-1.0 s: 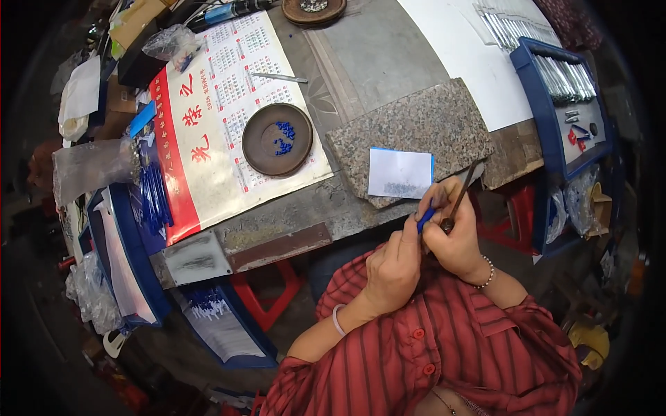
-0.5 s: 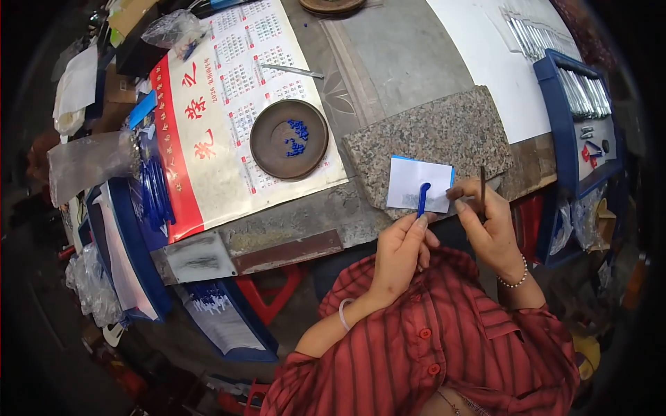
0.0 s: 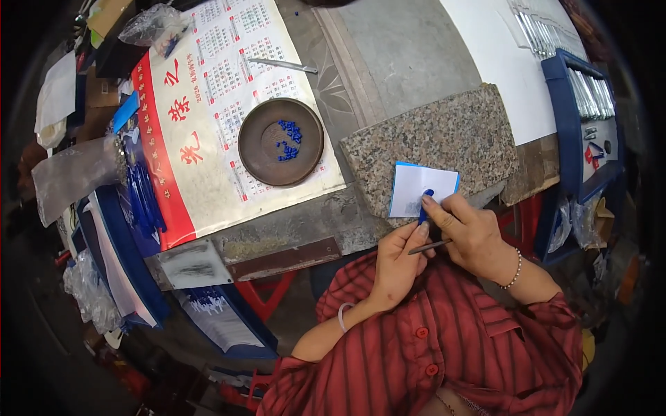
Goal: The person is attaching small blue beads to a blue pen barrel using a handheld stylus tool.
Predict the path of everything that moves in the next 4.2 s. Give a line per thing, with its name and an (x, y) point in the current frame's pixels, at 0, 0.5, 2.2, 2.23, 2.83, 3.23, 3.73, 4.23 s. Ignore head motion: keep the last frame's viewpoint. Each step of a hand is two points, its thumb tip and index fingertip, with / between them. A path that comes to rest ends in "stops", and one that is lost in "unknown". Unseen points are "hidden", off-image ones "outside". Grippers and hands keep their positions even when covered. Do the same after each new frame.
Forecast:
blue pen barrel: (425, 208) (426, 213) (426, 205) (426, 205) (426, 206) (424, 208) (432, 239) (434, 242)
small metal hammer tool: (437, 245) (524, 227) (495, 257) (492, 258) (490, 243) (486, 223) (481, 204) (471, 207)
left hand: (421, 226)/(434, 234) (419, 231)/(429, 225) (423, 223)/(436, 226) (423, 223)/(436, 227) (423, 224)/(434, 231) (421, 227)/(436, 227) (428, 247)/(431, 225) (428, 255)/(435, 242)
right hand: (449, 223)/(429, 201) (512, 226)/(475, 221) (479, 252)/(458, 219) (479, 256)/(455, 219) (455, 226)/(448, 213) (460, 216)/(455, 204) (454, 222)/(440, 216) (446, 224)/(432, 227)

